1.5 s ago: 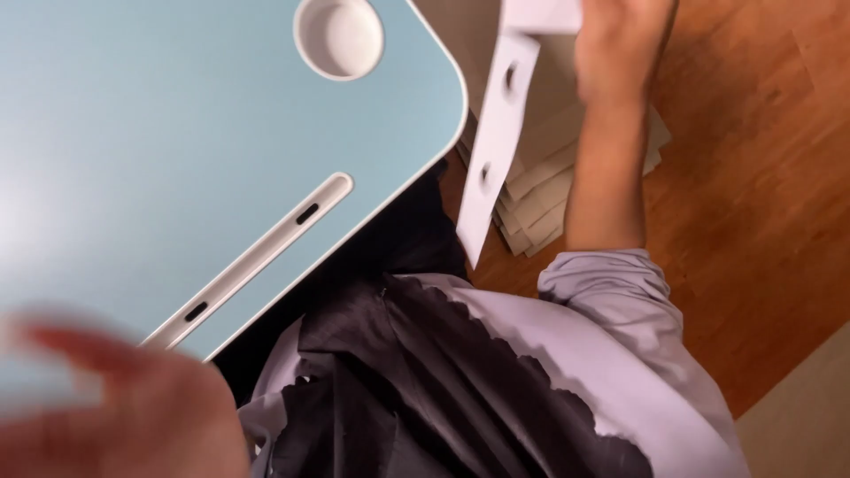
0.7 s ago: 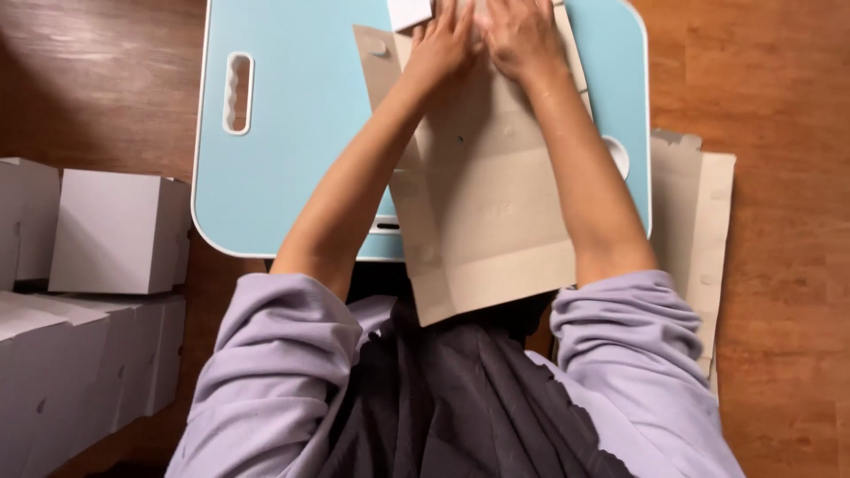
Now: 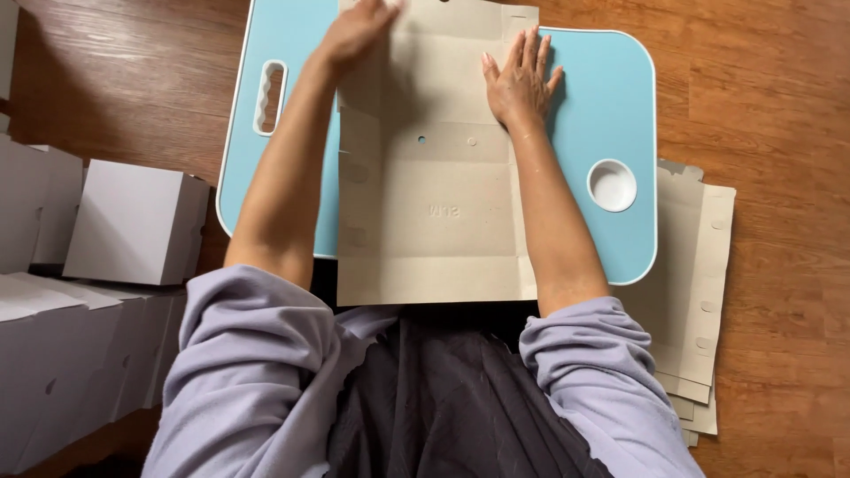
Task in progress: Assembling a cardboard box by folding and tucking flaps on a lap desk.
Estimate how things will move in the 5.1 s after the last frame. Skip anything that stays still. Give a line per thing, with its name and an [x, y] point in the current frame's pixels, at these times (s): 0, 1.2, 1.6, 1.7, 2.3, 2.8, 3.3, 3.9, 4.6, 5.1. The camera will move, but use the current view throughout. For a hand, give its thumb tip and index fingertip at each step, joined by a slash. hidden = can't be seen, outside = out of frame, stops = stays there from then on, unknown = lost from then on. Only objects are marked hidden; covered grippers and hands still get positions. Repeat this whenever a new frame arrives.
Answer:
white and tan cardboard box blank: [438, 143] [437, 144] [442, 159] [443, 162] [445, 160] [448, 160] [450, 179] [456, 162] [449, 151] [449, 149]
left hand: [413, 20]/outside [350, 184]/[358, 84] [363, 298]/[374, 262] [363, 286]/[372, 266] [425, 274]/[435, 239] [386, 276]/[399, 239] [365, 211]/[335, 144] [460, 236]/[466, 177] [458, 233]/[443, 163] [465, 226]/[445, 159]
right hand: [487, 54]/[526, 31] [554, 205]/[588, 105] [512, 304]/[508, 263] [521, 297]/[513, 263] [472, 264]/[479, 228] [493, 298]/[522, 239] [569, 237]/[594, 249] [522, 179]/[574, 145] [504, 160]/[526, 158] [484, 91]/[500, 67]

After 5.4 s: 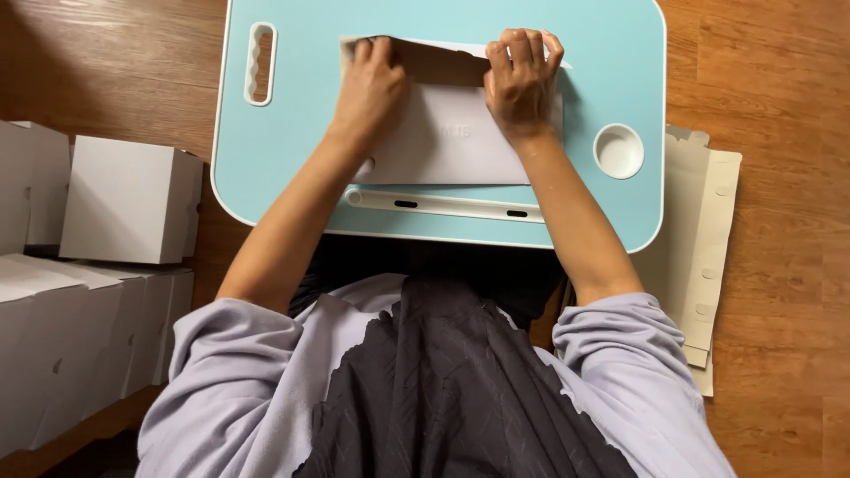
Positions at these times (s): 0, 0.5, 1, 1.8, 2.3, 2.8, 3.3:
white and tan cardboard box blank: [452, 113] [455, 114] [446, 110] [465, 97] [466, 99] [453, 101] [459, 98]
left hand: [397, 84]/[390, 82] [360, 72]/[359, 73] [322, 28]/[330, 6] [426, 56]/[421, 31] unknown
right hand: [512, 67]/[493, 56] [459, 77]/[489, 83] [462, 75]/[464, 60] [416, 63]/[421, 37] [455, 58]/[474, 22] [477, 62]/[509, 29] [511, 53]/[540, 22]

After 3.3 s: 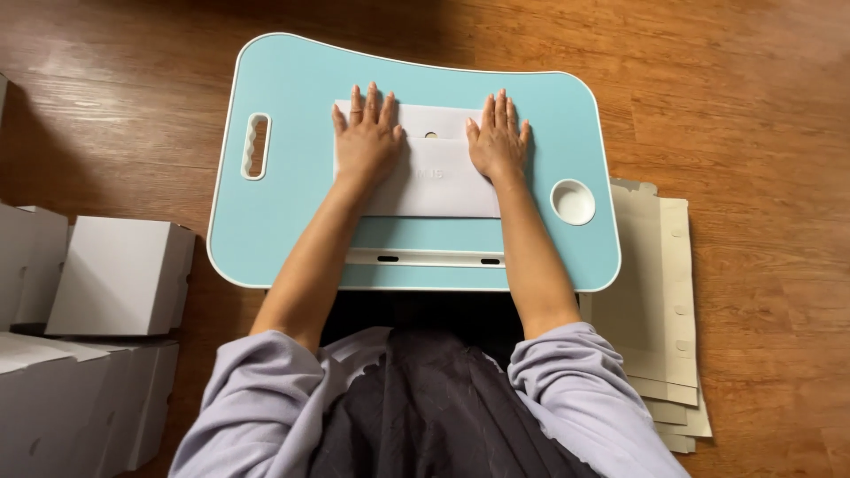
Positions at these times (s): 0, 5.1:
white and tan cardboard box blank: [429, 159] [422, 141]
left hand: [396, 129]/[390, 96] [374, 107]/[365, 84]
right hand: [469, 121]/[491, 97] [399, 130]/[406, 100]

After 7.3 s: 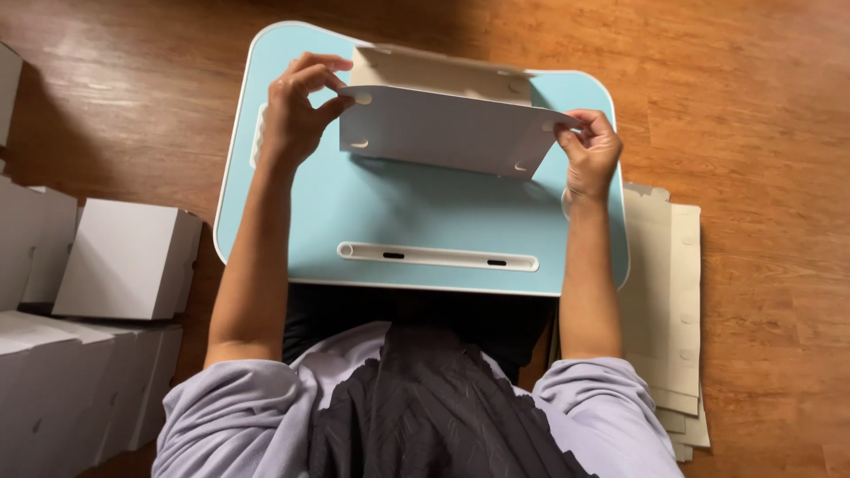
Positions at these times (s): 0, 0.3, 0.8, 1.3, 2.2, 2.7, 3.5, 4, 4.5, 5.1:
white and tan cardboard box blank: [445, 119] [440, 152] [440, 153] [445, 151] [459, 160] [462, 162] [459, 157] [463, 159] [456, 154] [449, 148]
left hand: [352, 101]/[344, 98] [335, 208]/[336, 212] [343, 229]/[347, 200] [345, 239]/[357, 208] [370, 244]/[372, 268] [407, 269]/[422, 262] [416, 266]/[420, 260] [447, 289]/[452, 258] [453, 305]/[467, 250] [459, 301]/[463, 252]
right hand: [550, 125]/[564, 113] [540, 236]/[544, 232] [544, 245]/[539, 225] [517, 257]/[553, 218] [504, 264]/[480, 263] [502, 267]/[479, 267] [498, 264]/[475, 267] [491, 265]/[468, 257] [526, 219]/[548, 186] [465, 211]/[471, 202]

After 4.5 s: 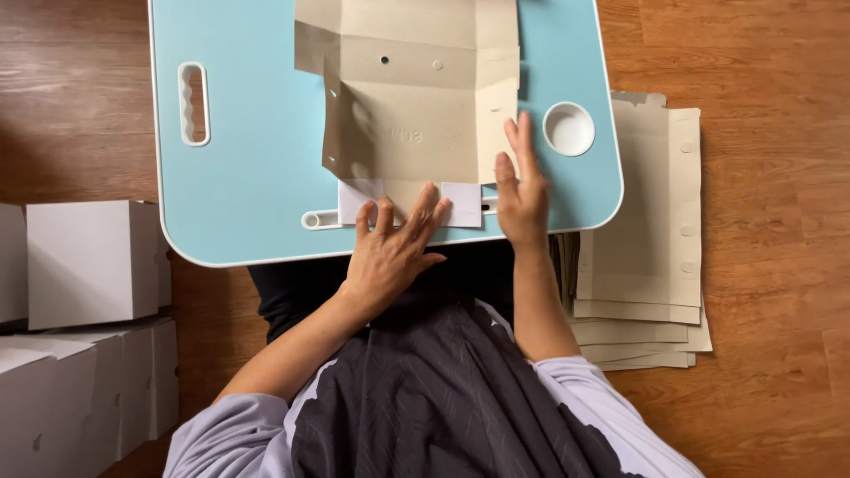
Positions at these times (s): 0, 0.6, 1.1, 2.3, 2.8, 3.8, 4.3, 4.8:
white and tan cardboard box blank: [414, 93] [408, 86] [392, 84] [393, 73] [397, 76] [403, 129] stops
left hand: [439, 261]/[444, 201] [443, 257]/[439, 205] [401, 164]/[372, 101] [417, 150]/[411, 97] [357, 57]/[313, 33] [419, 155]/[400, 102] [417, 160]/[397, 105] [338, 65]/[297, 21]
right hand: [503, 158]/[524, 115] [439, 157]/[444, 145] [432, 145]/[434, 134] [421, 70]/[434, 48] [426, 69]/[436, 46] [410, 144]/[440, 98] [410, 21]/outside [393, 39]/[396, 7]

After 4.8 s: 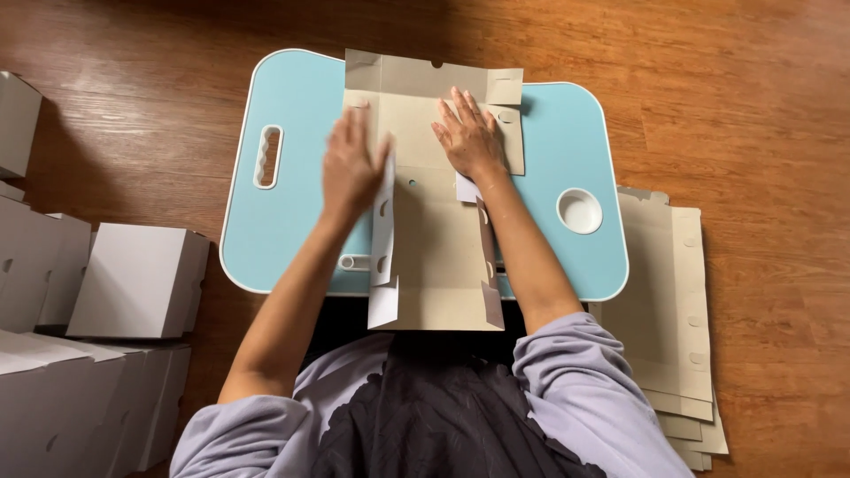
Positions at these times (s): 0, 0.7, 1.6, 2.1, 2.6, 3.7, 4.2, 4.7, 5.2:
left hand: [389, 140]/[363, 105] [395, 138]/[406, 119] [396, 135]/[405, 110] [353, 99]/[320, 61] [407, 100]/[390, 70] [421, 119]/[400, 81] [422, 118]/[400, 81] [425, 119]/[404, 82] [355, 82]/[337, 50]
right hand: [434, 125]/[439, 103] [472, 103]/[469, 85] [480, 122]/[469, 123] [452, 123]/[460, 96] [452, 123]/[461, 97] [445, 118]/[465, 90] [445, 117]/[466, 90] [448, 118]/[467, 90] [538, 107]/[533, 90]

